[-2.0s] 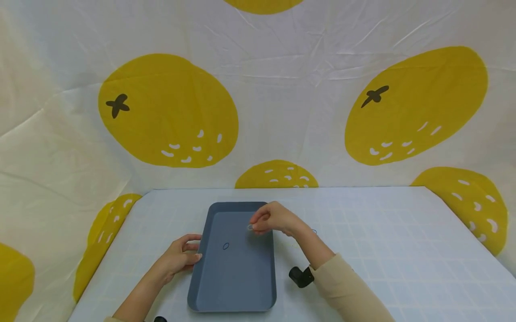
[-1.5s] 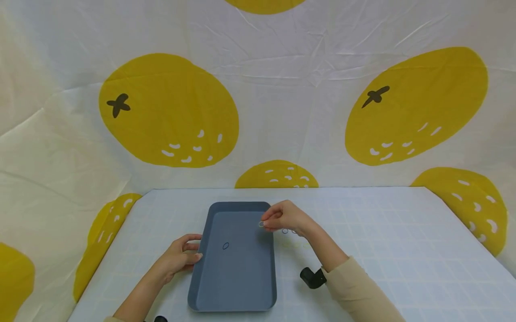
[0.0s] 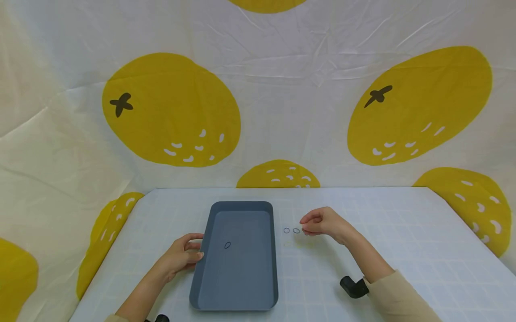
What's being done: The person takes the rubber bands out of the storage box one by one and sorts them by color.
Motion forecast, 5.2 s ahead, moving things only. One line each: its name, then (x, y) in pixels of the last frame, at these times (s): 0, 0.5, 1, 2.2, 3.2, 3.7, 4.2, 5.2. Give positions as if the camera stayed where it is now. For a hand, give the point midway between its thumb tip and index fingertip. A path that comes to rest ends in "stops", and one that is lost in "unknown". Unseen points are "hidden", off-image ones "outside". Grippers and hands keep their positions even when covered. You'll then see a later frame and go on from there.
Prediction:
yellow rubber band: (300, 227) (310, 232) (314, 236) (317, 245) stops
right hand: (302, 228) (312, 232) (316, 238) (319, 246) (319, 246) (311, 235) (285, 224) (231, 231)

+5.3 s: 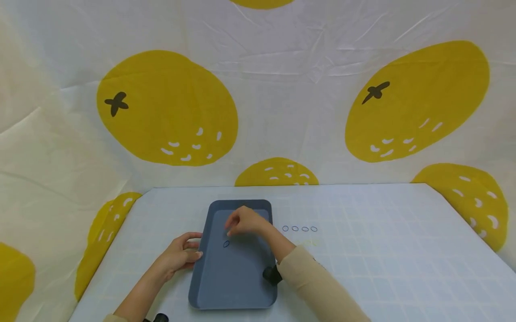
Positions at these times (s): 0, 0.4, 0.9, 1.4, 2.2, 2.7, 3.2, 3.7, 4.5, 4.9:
dark blue rubber band: (227, 243) (227, 243) (225, 244) (226, 240) (224, 234) (225, 230) (228, 228) (238, 223) (256, 218) (269, 216)
right hand: (226, 235) (225, 244) (226, 248) (227, 243) (224, 237) (225, 234) (228, 231) (238, 225) (258, 219) (271, 217)

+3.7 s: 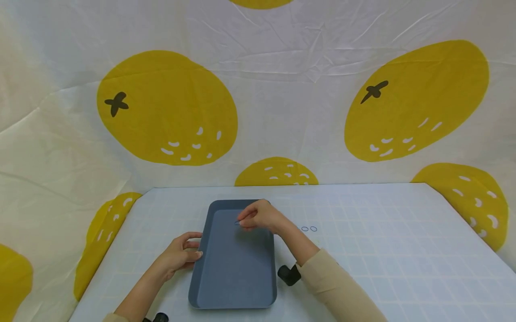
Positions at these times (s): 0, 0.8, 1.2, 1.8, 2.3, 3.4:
dark blue rubber band: (237, 223) (256, 218) (268, 216) (290, 216) (309, 217) hidden
right hand: (237, 225) (257, 219) (270, 217) (293, 216) (311, 218) unknown

